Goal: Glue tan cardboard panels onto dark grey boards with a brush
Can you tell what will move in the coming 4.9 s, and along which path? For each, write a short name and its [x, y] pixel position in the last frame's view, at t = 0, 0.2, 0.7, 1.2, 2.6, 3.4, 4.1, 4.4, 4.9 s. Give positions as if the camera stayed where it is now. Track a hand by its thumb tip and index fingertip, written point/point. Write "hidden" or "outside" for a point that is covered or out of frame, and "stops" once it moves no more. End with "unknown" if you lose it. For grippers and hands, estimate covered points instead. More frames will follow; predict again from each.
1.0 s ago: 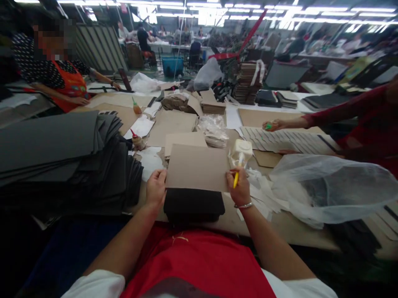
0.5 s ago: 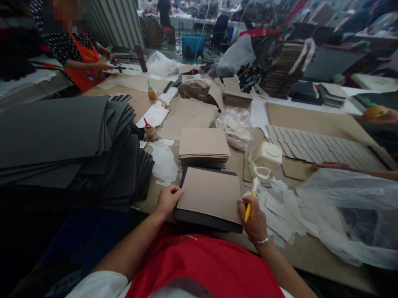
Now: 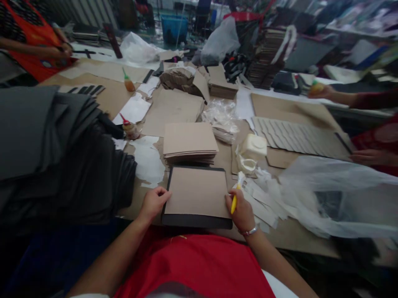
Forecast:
yellow-handled glue brush: [235, 199] [234, 200] [229, 197] [231, 194] [253, 210] [270, 218] [227, 174] [224, 171] [218, 178]
white fabric strip: hidden hidden hidden hidden [244, 202] [244, 201] [196, 176] [194, 175] [198, 175]
left hand: [171, 193]/[166, 199] [172, 194]/[167, 200] [171, 194]/[167, 199] [168, 193]/[170, 188] [183, 204]/[184, 196] [244, 217]/[246, 201] [179, 174]/[175, 180] [177, 173]/[175, 179] [186, 178]/[188, 169]
right hand: [227, 196]/[228, 194] [227, 196]/[227, 194] [225, 197]/[226, 193] [223, 197]/[228, 191] [249, 207]/[248, 200] [256, 215]/[259, 209] [218, 175]/[222, 170] [217, 174]/[220, 168] [211, 180]/[211, 174]

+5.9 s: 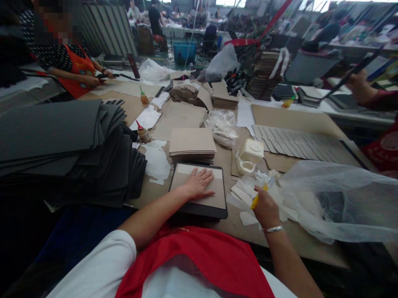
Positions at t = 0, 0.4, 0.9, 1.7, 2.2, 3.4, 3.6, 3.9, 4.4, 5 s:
yellow-handled glue brush: [259, 195] [215, 181] [206, 176] [186, 168] [230, 194] [207, 121] [220, 127] [235, 143] [231, 122] [238, 168]
tan cardboard panel: [192, 140] [192, 140] [192, 140] [192, 140] [192, 140] [192, 140] [192, 140] [192, 140] [192, 140] [197, 148]
dark grey board: [47, 129] [47, 129] [51, 131] [37, 128] [193, 191] [197, 191] stops
left hand: [213, 192]/[214, 176] [178, 190]/[173, 178] [49, 150]/[51, 135] [56, 144]/[65, 134] [198, 223]/[204, 209] [201, 154]/[199, 148] [199, 154]/[198, 146] [199, 155]/[197, 148] [197, 150]/[196, 148] [190, 162]/[184, 156]
right hand: [257, 198]/[252, 188] [212, 182]/[208, 177] [196, 178]/[196, 171] [167, 174]/[171, 165] [222, 193]/[226, 187] [202, 119]/[203, 123] [216, 126]/[216, 130] [227, 138]/[226, 142] [223, 118]/[221, 121] [226, 164]/[232, 162]

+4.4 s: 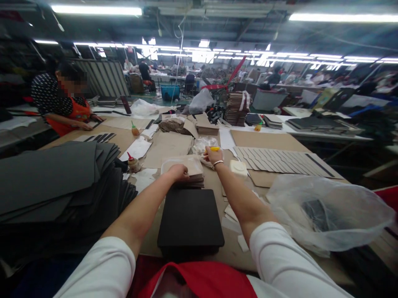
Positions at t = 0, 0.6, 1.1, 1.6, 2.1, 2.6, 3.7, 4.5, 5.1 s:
yellow-handled glue brush: [213, 150] [225, 190] [228, 215] [223, 213] [222, 214] [220, 213] [190, 187] [235, 228] [231, 223]
tan cardboard panel: [182, 166] [186, 175] [192, 212] [189, 212] [189, 213] [192, 210] [188, 213] stops
white fabric strip: hidden hidden hidden hidden hidden hidden hidden [237, 228] [220, 217]
left hand: [187, 177]/[186, 174] [180, 190]/[174, 184] [165, 220]/[163, 228] [164, 219]/[160, 229] [167, 220]/[161, 230] [165, 219]/[160, 228] [171, 225]/[179, 222] [202, 228]/[203, 220] [219, 213]/[214, 217]
right hand: [206, 147]/[205, 150] [214, 188]/[219, 185] [218, 215]/[223, 211] [214, 211]/[218, 208] [216, 214]/[216, 210] [213, 214]/[214, 210] [183, 187]/[186, 189] [232, 234]/[230, 230] [223, 224]/[223, 219]

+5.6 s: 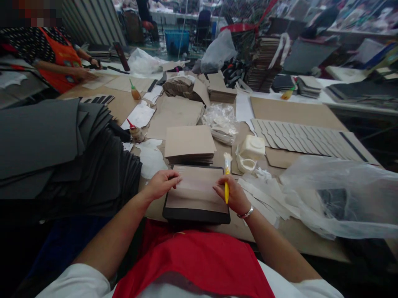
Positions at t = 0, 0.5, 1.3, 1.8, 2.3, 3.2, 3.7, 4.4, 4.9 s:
yellow-handled glue brush: [227, 184] [223, 168] [222, 182] [161, 179] [153, 138] [246, 156] [185, 120] [228, 156] [225, 157]
tan cardboard panel: [190, 140] [190, 140] [190, 140] [190, 140] [190, 140] [190, 140] [190, 140] [190, 140] [183, 126]
dark grey board: [36, 134] [36, 134] [36, 134] outside [44, 177] [198, 193] stops
white fabric strip: [197, 190] [196, 171] [194, 173] [194, 173] hidden hidden hidden hidden hidden
left hand: [182, 179]/[182, 183] [178, 168]/[177, 163] [142, 196]/[148, 190] [21, 169]/[28, 156] [120, 224]/[139, 207] [199, 199]/[198, 181] [203, 161]/[199, 153] [198, 154]/[195, 150] [171, 143]/[165, 138]
right hand: [215, 187]/[219, 183] [216, 171]/[218, 165] [211, 182]/[213, 175] [143, 186]/[144, 177] [133, 147]/[148, 138] [237, 154]/[234, 148] [180, 120]/[180, 124] [221, 156]/[217, 153] [216, 154]/[218, 151]

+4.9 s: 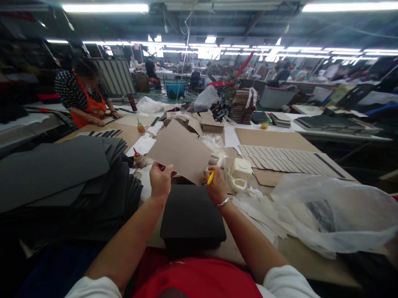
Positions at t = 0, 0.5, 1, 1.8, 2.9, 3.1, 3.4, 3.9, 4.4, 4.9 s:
yellow-handled glue brush: [213, 173] [231, 208] [224, 207] [223, 207] [219, 208] [225, 200] [195, 181] [234, 187] [244, 221] [244, 206]
tan cardboard panel: [180, 151] [193, 202] [191, 203] stops
left hand: [172, 163]/[168, 159] [166, 206]/[165, 211] [166, 211]/[163, 218] [169, 212]/[164, 220] [166, 214]/[162, 219] [167, 212]/[174, 205] [175, 216]/[182, 213] [179, 217]/[182, 216] [195, 219]/[195, 214] [198, 213]/[199, 204]
right hand: [206, 171]/[208, 169] [221, 208]/[225, 205] [216, 206]/[220, 203] [217, 207]/[217, 204] [215, 207]/[216, 204] [218, 200]/[223, 196] [191, 174]/[189, 180] [228, 183]/[229, 187] [241, 219]/[241, 215] [241, 204]/[239, 201]

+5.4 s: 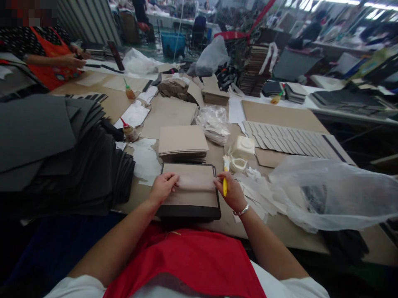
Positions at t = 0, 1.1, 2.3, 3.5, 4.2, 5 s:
yellow-handled glue brush: [225, 180] [217, 167] [115, 146] [188, 172] [231, 170] [176, 129]
dark grey board: [34, 130] [34, 130] outside [183, 193] [186, 191] [186, 191]
white fabric strip: [195, 182] [186, 168] [191, 182] hidden hidden hidden
left hand: [181, 176]/[180, 181] [168, 167]/[168, 160] [43, 152]/[47, 146] [194, 219]/[192, 205] [195, 217]/[196, 203] [196, 154]/[192, 146]
right hand: [216, 182]/[217, 177] [208, 169]/[210, 163] [85, 146]/[100, 141] [179, 171]/[180, 176] [225, 167]/[224, 173] [168, 127]/[170, 132]

